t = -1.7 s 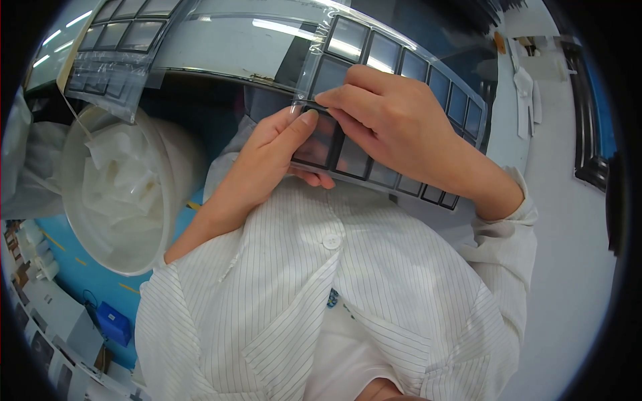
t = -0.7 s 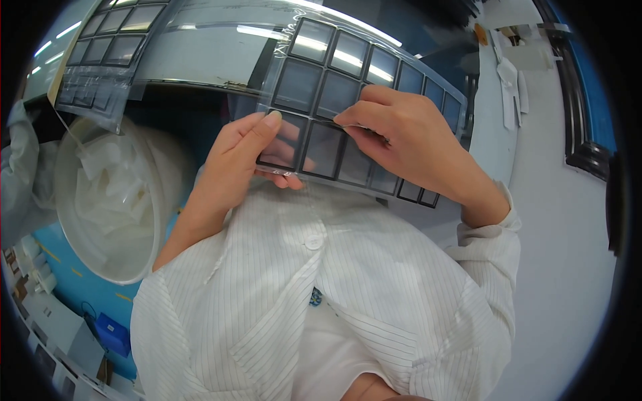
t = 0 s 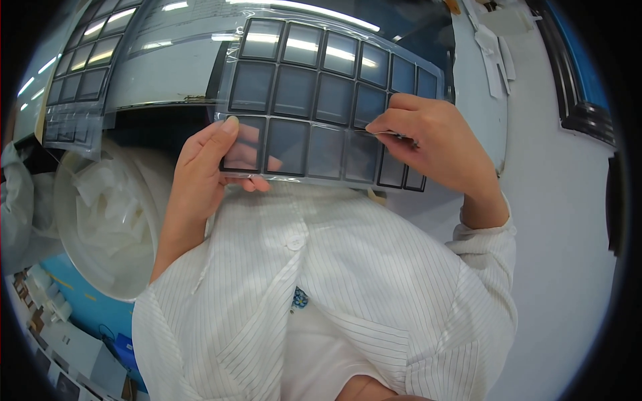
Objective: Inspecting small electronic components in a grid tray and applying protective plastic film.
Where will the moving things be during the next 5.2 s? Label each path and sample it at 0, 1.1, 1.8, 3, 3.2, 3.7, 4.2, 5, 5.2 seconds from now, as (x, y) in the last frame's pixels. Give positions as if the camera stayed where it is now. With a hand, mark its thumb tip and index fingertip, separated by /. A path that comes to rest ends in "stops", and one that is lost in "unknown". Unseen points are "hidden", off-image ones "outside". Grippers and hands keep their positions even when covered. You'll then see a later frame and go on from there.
small craft knife: (393, 134) (437, 121) (446, 104) (438, 164) (438, 166) (442, 166) (271, 95) (265, 105) (264, 107)
clear film strip with four black frames: (329, 153) (339, 201) (347, 118) (321, 143) (322, 145) (320, 161) (313, 158) (302, 161) (304, 163)
clear film strip with six black frames: (346, 100) (355, 105) hidden (330, 104) (325, 109) (326, 128) (290, 119) (229, 115) (226, 116)
clear film strip with six black frames: (346, 56) (353, 61) (353, 61) (337, 79) (337, 81) (333, 96) (303, 78) (241, 68) (232, 63)
left hand: (231, 117)/(255, 137) (305, 165)/(311, 186) (233, 83)/(222, 118) (198, 119)/(187, 98) (214, 110)/(195, 70) (225, 134)/(226, 79) (232, 133)/(233, 78) stops
right hand: (388, 136)/(379, 129) (437, 140)/(440, 135) (420, 135)/(450, 119) (413, 158)/(420, 177) (415, 165)/(413, 183) (422, 173)/(436, 185) (314, 107)/(289, 87) (251, 107)/(231, 98) (245, 106)/(229, 98)

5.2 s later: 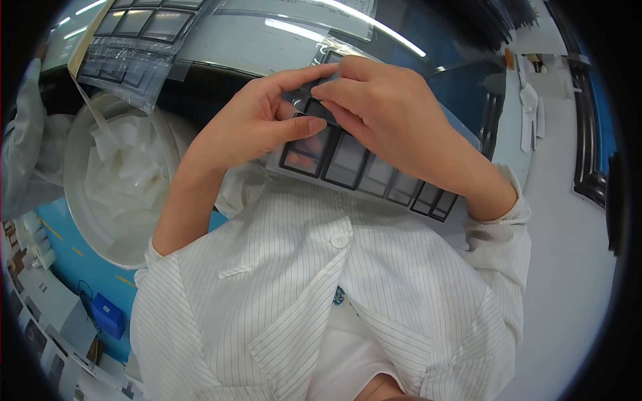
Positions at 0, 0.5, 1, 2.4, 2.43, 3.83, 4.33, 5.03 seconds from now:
small craft knife: (372, 119) (369, 121) (428, 155) (445, 185) (441, 188) (504, 156) stops
clear film strip with four black frames: (381, 176) (383, 174) (386, 175) (361, 193) (361, 194) (380, 185) (372, 175) (373, 209)
clear film strip with six black frames: (319, 110) (359, 127) (383, 138) (372, 185) (372, 186) (385, 180) (377, 169) (373, 209)
clear film strip with six black frames: (333, 60) (391, 99) (392, 107) (408, 122) stops
left hand: (318, 128)/(331, 75) (324, 129)/(331, 72) (322, 128)/(328, 71) (338, 203)/(371, 165) (337, 205)/(373, 168) (358, 184)/(411, 121) (347, 176)/(401, 117) (327, 243)/(404, 224)
right hand: (341, 107)/(329, 95) (390, 130)/(380, 119) (432, 157)/(426, 148) (436, 180)/(448, 180) (433, 179)/(445, 180) (403, 160)/(410, 146) (422, 172)/(439, 169) (372, 218)/(378, 183)

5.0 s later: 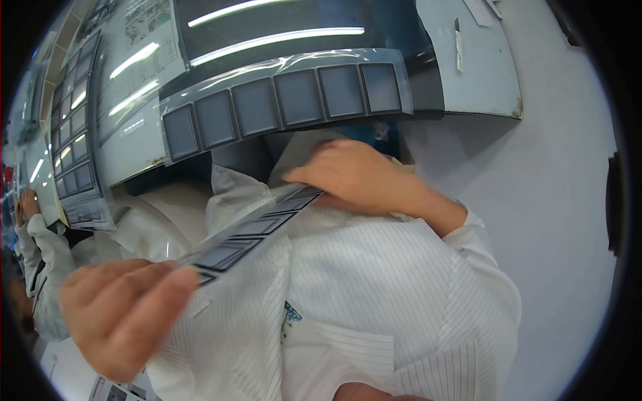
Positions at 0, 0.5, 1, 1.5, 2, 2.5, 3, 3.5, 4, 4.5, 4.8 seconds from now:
clear film strip with four black frames: (256, 231) (262, 105) (257, 80) outside outside outside outside hidden hidden hidden hidden
clear film strip with six black frames: (256, 231) (262, 105) (257, 79) outside hidden hidden hidden hidden hidden hidden hidden
clear film strip with six black frames: (279, 102) (262, 101) (257, 80) outside outside hidden hidden hidden hidden hidden hidden
left hand: (175, 297)/(186, 279) (209, 150)/(164, 74) (161, 114)/(183, 69) unknown
right hand: (315, 213)/(289, 182) (370, 117)/(346, 45) (364, 74)/(331, 45) unknown

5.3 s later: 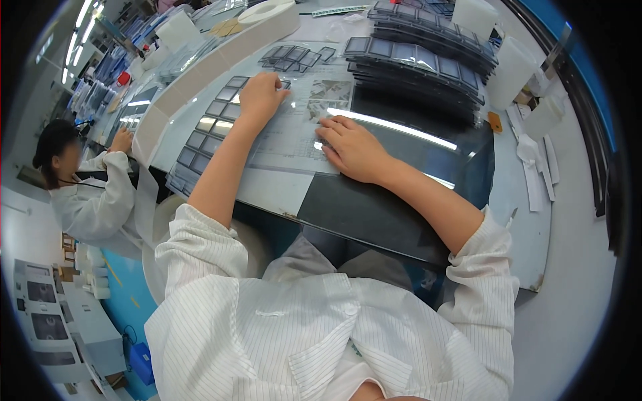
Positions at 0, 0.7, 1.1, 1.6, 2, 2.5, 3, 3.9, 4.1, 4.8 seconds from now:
clear film sheet with grid of black frames: (223, 125) (236, 124) (231, 132) (234, 135) (275, 173) (396, 217) (401, 222) (398, 223) (400, 222) (420, 217)
thin black rectangular gasket: hidden hidden hidden hidden hidden hidden (366, 178) (369, 185) (373, 185) (394, 179)
left hand: (287, 93)/(276, 90) (248, 67)/(246, 73) (255, 71)/(253, 77) (190, 73)/(188, 76) (346, 205)/(337, 204) (294, 168)/(289, 155) (351, 115)/(351, 110) (356, 130)/(352, 127) (365, 136)/(360, 134) (393, 158)/(388, 161)
right hand: (327, 149)/(321, 131) (327, 148)/(321, 132) (275, 154)/(260, 125) (262, 145)/(260, 120) (315, 111)/(315, 126) (456, 187)/(459, 195) (469, 186)/(472, 203) (475, 192)/(475, 205) (479, 193)/(482, 208) (496, 185)/(493, 193)

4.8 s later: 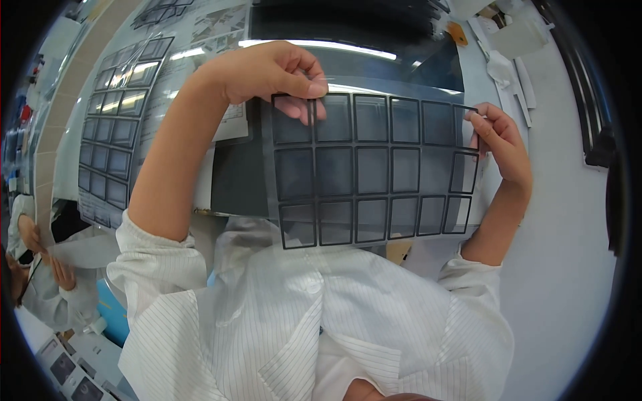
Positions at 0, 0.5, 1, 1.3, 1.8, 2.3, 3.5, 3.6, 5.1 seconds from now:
clear film sheet with grid of black frames: (379, 168) (378, 168) (370, 170) (369, 168) (368, 166) (374, 162) (368, 143) (364, 149) (375, 159)
thin black rectangular gasket: (333, 117) (332, 116) (330, 114) (333, 112) (333, 106) (390, 133) hidden hidden hidden
left hand: (327, 92)/(320, 95) (327, 81)/(324, 93) (321, 77)/(318, 84) (321, 76)/(317, 84) (319, 76)/(322, 79) (319, 80)/(319, 83) (331, 73)/(325, 82) (329, 70)/(321, 81) (285, 75)/(273, 100)
right hand: (474, 114)/(470, 123) (465, 99)/(469, 85) (344, 127)/(332, 81) (342, 131)/(330, 85) (339, 131)/(313, 81) (401, 129)/(420, 110) unknown

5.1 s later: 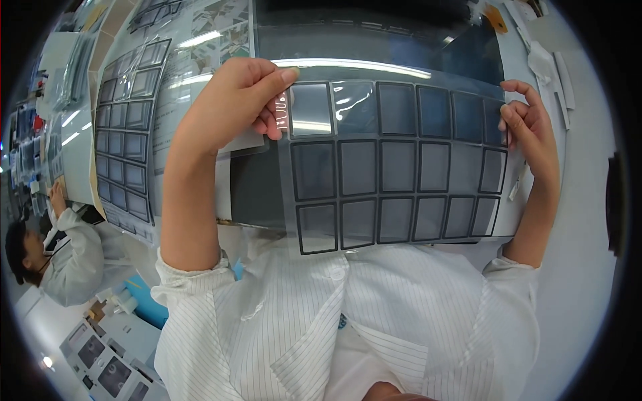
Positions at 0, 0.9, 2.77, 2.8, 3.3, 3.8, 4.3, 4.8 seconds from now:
clear film sheet with grid of black frames: (401, 165) (401, 166) (389, 167) (389, 167) (395, 166) (400, 165) (393, 167) (385, 182)
left hand: (296, 74)/(285, 102) (309, 67)/(314, 80) (364, 115)/(381, 65) (373, 130)/(391, 78) (384, 172)/(401, 120) (347, 70)/(349, 53) (364, 77)/(337, 88) (358, 79)/(328, 111)
right hand: (503, 104)/(500, 86) (503, 107)/(497, 84) (499, 109)/(485, 96) (499, 109)/(485, 96) (495, 108)/(481, 98) (501, 117)/(498, 107) (503, 108)/(493, 98) (491, 111)/(480, 98)

